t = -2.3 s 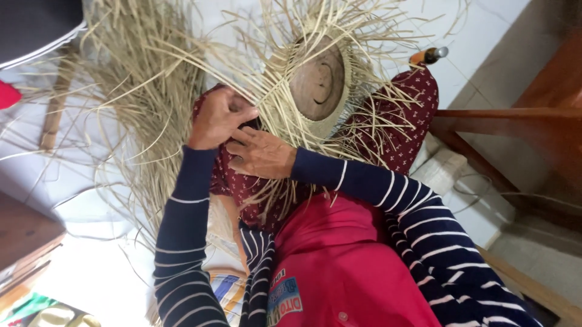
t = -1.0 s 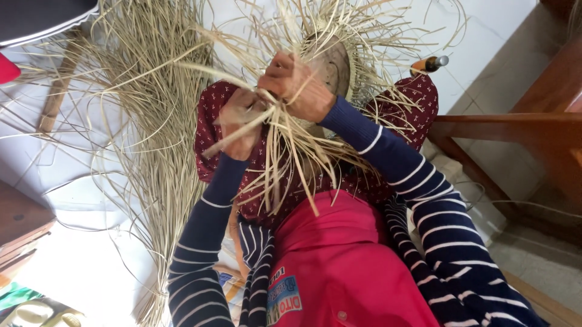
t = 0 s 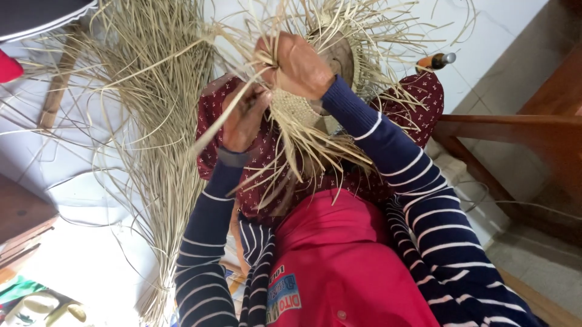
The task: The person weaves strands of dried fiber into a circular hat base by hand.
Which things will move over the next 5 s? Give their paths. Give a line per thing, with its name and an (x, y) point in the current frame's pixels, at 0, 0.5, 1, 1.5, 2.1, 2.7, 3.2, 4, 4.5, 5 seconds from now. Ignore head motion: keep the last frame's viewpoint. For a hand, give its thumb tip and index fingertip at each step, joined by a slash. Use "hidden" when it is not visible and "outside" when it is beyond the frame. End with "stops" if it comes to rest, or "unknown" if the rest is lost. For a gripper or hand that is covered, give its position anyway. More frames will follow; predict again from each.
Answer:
partly woven straw hat on round wooden mold: (316, 82) (321, 79) (322, 74) (318, 73) (320, 70) stops
left hand: (264, 97)/(263, 89) (260, 94)/(257, 98) (269, 93)/(270, 97) (235, 91)/(254, 74) (267, 92)/(264, 85) (267, 85)/(260, 98) (268, 84)/(250, 102) (275, 80)/(270, 76) (263, 83)/(262, 85) (278, 70)/(277, 75)
right hand: (281, 63)/(283, 64) (262, 71)/(264, 79) (278, 60)/(281, 63) (254, 66)/(251, 57) (268, 82)/(267, 71) (243, 60)/(251, 55) (282, 79)/(275, 84) (265, 60)/(270, 61) (286, 64)/(281, 71) (259, 48)/(262, 51)

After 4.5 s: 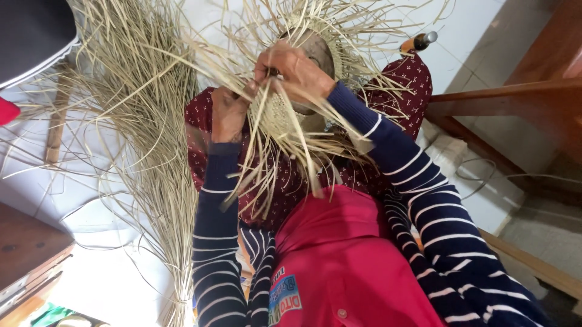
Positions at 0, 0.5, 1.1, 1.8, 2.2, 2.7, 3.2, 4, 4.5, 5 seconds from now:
left hand: (250, 93)/(249, 95) (258, 80)/(258, 85) (250, 85)/(246, 79) (237, 92)/(237, 75) (257, 79)/(259, 83) (258, 80)/(252, 99) (260, 76)/(245, 96) (260, 77)/(256, 95) (267, 75)/(235, 80) (262, 74)/(241, 80)
right hand: (266, 73)/(262, 80) (238, 61)/(241, 64) (258, 80)/(266, 82) (248, 71)/(253, 73) (252, 63)/(254, 67) (267, 68)/(270, 67) (275, 77)/(271, 84) (271, 78)/(271, 83) (264, 51)/(256, 47) (264, 53)/(269, 55)

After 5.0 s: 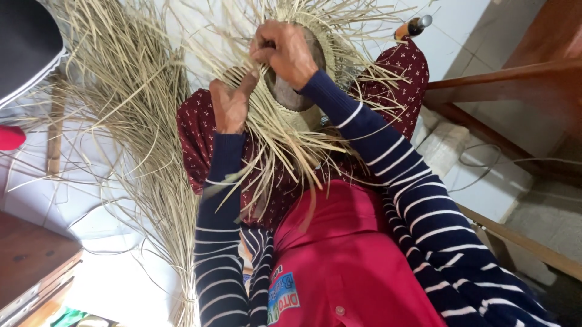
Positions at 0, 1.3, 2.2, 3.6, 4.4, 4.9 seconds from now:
partly woven straw hat on round wooden mold: (294, 72) (295, 74) (301, 75) (287, 78) (288, 79) (282, 83)
left hand: (254, 74)/(233, 82) (263, 74)/(227, 74) (241, 119)/(226, 89) (233, 107)/(236, 109) (228, 101)/(230, 99) (234, 102)/(227, 98)
right hand: (255, 52)/(259, 54) (263, 42)/(255, 43) (231, 117)/(223, 93) (276, 96)/(234, 97) (232, 80)/(222, 84) (227, 74)/(232, 75)

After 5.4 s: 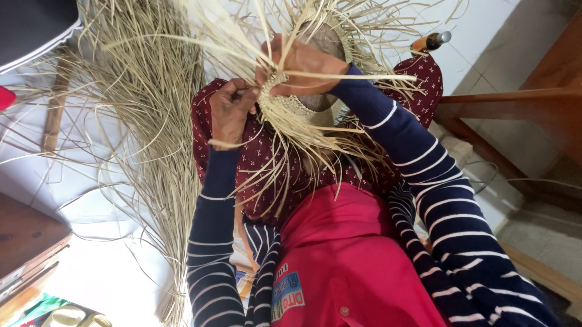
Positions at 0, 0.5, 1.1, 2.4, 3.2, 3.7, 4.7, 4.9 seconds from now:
left hand: (256, 91)/(253, 90) (254, 91)/(256, 92) (256, 91)/(259, 95) (257, 92)/(256, 90) (256, 90)/(259, 98) (256, 87)/(252, 102) (264, 82)/(263, 75) (263, 82)/(264, 76)
right hand: (265, 92)/(264, 84) (260, 85)/(262, 81) (272, 93)/(268, 97) (261, 83)/(267, 78) (267, 94)/(261, 90) (252, 75)/(269, 80) (261, 75)/(273, 76) (254, 64)/(260, 60)

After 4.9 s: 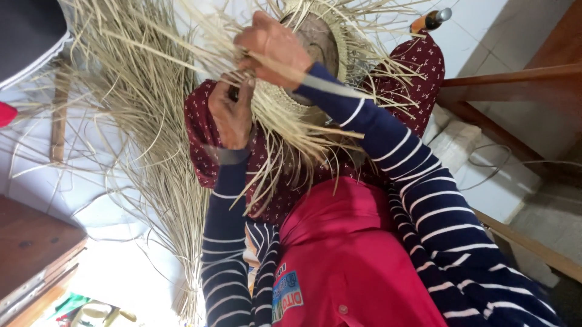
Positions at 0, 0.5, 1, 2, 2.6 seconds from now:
left hand: (249, 80)/(249, 73) (250, 79)/(252, 75) (249, 74)/(249, 90) (255, 75)/(249, 68) (258, 78)/(253, 61)
right hand: (240, 61)/(246, 57) (243, 57)/(247, 61) (247, 71)/(259, 72) (251, 47)/(254, 59) (258, 69)/(260, 56)

